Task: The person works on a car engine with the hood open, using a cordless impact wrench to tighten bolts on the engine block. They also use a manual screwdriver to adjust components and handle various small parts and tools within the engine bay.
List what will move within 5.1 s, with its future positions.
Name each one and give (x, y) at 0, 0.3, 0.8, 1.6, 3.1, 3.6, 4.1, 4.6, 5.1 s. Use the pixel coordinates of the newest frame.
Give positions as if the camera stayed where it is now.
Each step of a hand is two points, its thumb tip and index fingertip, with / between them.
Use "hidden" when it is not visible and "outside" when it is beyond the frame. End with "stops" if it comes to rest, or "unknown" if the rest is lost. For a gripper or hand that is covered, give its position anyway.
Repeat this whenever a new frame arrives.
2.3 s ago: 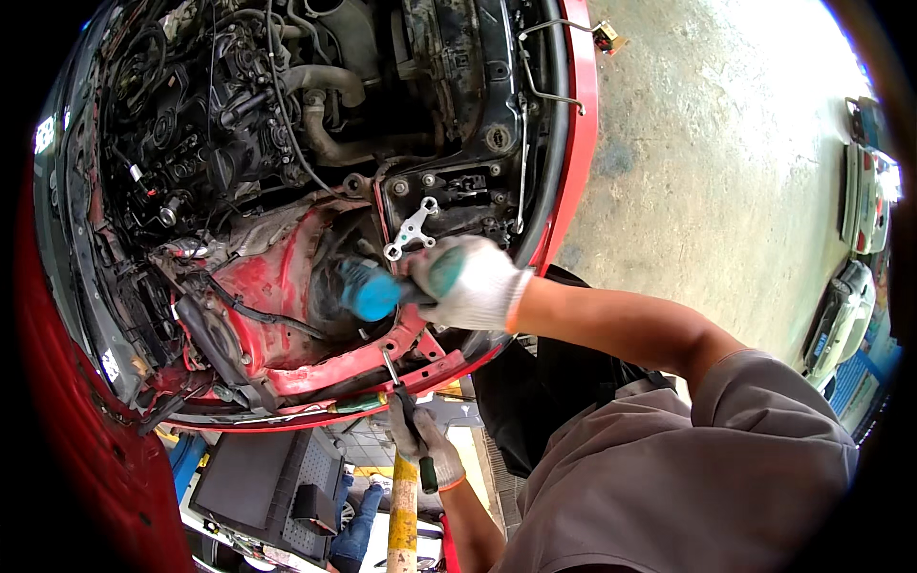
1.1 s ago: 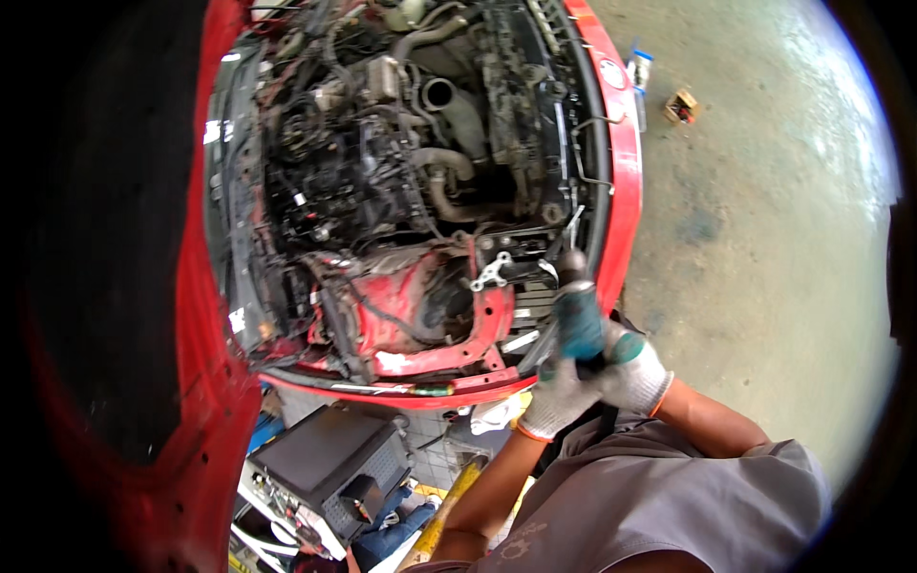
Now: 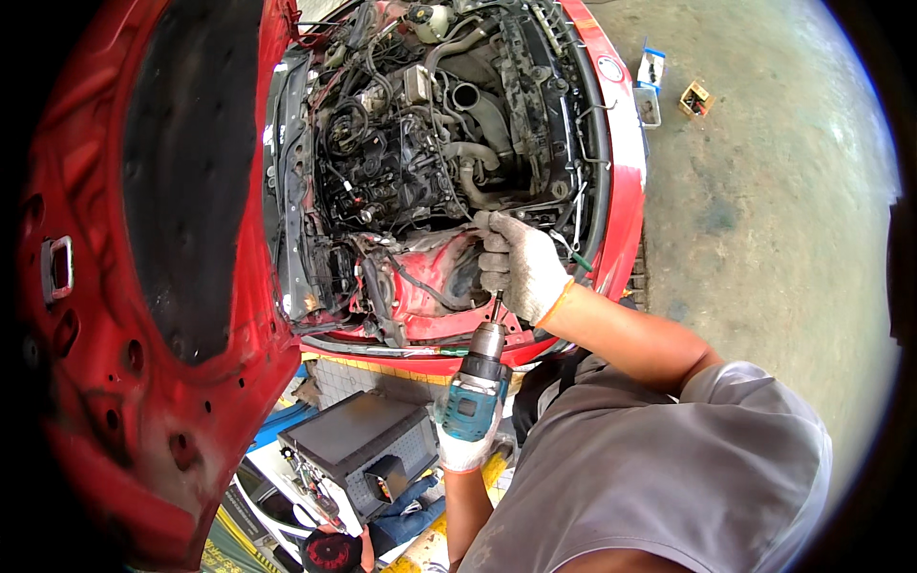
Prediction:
teal cordless drill: (474, 394) (461, 385) (407, 334) (375, 262) (374, 242) (372, 245) (359, 259) (366, 237) (368, 236)
left hand: (495, 397)/(486, 381) (488, 386)/(459, 349) (421, 329)/(420, 324) (371, 247)/(378, 247) (373, 226)/(376, 228) (371, 228)/(375, 230) (356, 240)/(359, 241) (364, 219)/(372, 223) (365, 217)/(370, 217)
right hand: (490, 219)/(482, 223) (474, 241)/(472, 246) (414, 227)/(407, 231) (378, 204)/(374, 212) (387, 196)/(379, 203) stops

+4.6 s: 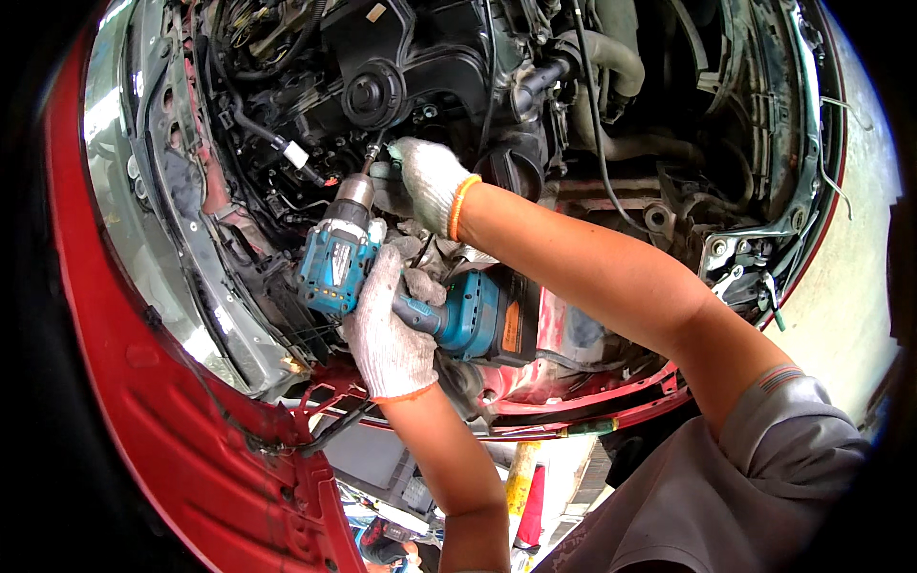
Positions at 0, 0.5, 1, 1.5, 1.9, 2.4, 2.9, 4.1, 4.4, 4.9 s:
teal cordless drill: (401, 297) (403, 292) (399, 296) (398, 306) (402, 344) (453, 454) (481, 451) (508, 444) (509, 437) (508, 437)
long steel bolt: hidden hidden hidden hidden hidden (398, 159) (397, 134) hidden hidden hidden
left hand: (379, 251)/(397, 245) (382, 246)/(385, 228) (385, 246)/(389, 239) (376, 259)/(374, 233) (368, 309)/(379, 282) (423, 453)/(442, 431) (449, 455)/(470, 441) (485, 456)/(481, 422) (486, 448)/(481, 412) (478, 446)/(474, 416)
right hand: (390, 144)/(376, 158) (390, 143)/(378, 159) (397, 133)/(380, 147) (395, 129)/(377, 146) (389, 122)/(377, 140) (381, 173)/(367, 185) (389, 180)/(405, 180) (372, 100)/(404, 105) (383, 95)/(414, 89) (473, 272)/(486, 235)

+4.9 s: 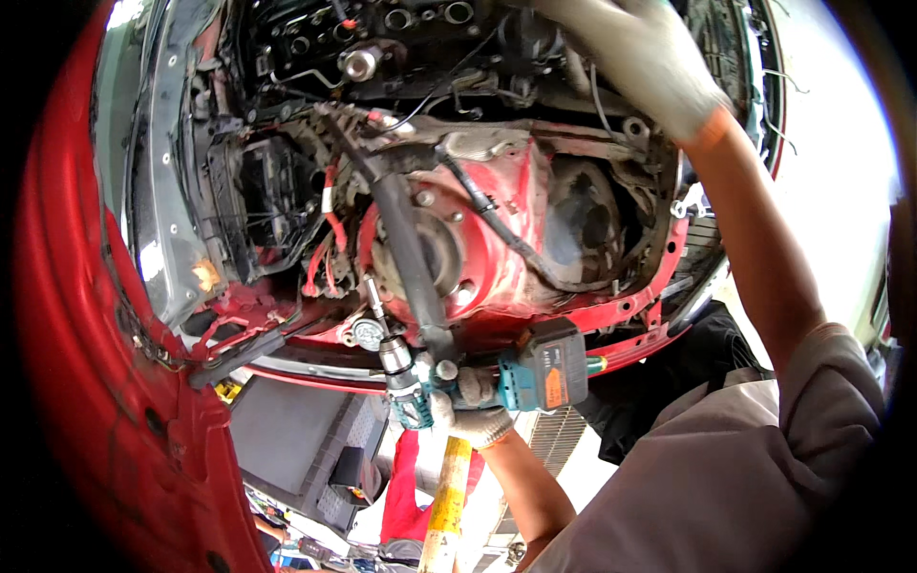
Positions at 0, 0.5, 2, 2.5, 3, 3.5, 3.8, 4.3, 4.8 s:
teal cordless drill: (474, 382) (462, 376) (435, 389) stops
silver metal bracket: (706, 189) (706, 189) (705, 210) (463, 65) outside stops
long steel bolt: hidden (827, 218) (719, 216) (644, 34) outside outside outside hidden hidden
left hand: (435, 396)/(429, 356) (415, 383)/(416, 352) (518, 415)/(502, 383) (453, 75)/(456, 65) outside/(416, 2) (420, 2)/(407, 13) (430, 1)/(414, 11) (427, 3)/(410, 13) outside/(410, 11)
right hand: outside (844, 194)/(839, 206) (699, 233)/(686, 223) (583, 61)/(578, 54) outside outside stops

